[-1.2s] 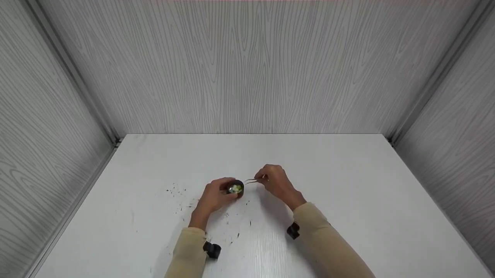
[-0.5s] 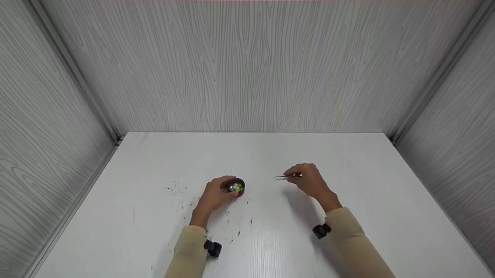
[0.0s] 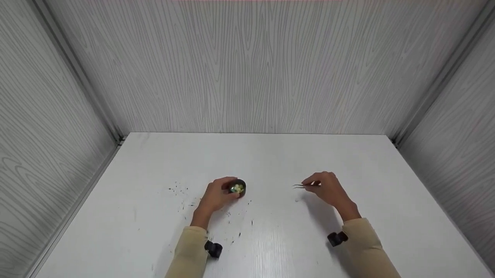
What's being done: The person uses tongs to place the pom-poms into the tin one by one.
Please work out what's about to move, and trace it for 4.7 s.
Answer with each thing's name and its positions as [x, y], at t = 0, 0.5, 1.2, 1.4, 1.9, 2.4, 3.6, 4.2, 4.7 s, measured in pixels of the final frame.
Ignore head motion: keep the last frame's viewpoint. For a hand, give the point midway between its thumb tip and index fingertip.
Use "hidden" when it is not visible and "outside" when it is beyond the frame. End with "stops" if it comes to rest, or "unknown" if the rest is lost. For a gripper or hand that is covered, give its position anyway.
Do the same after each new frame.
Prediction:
metal tweezers: [306, 185] [311, 192] [308, 197] [309, 196] [304, 191] [290, 184] [255, 182] [254, 183] [258, 183]
small white pom-pom: [296, 200] [296, 200] [296, 200] [296, 199] [291, 195] [278, 187] hidden hidden hidden
right hand: [300, 182] [307, 189] [305, 193] [306, 192] [301, 187] [287, 180] [255, 177] stops

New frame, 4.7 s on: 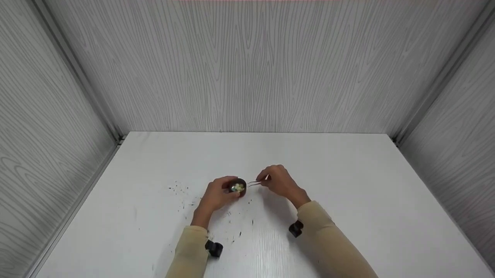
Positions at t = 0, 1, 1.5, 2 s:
metal tweezers: [259, 182] [305, 179] [319, 179] [333, 180]
right hand: [256, 178] [301, 176] [316, 176] [329, 177]

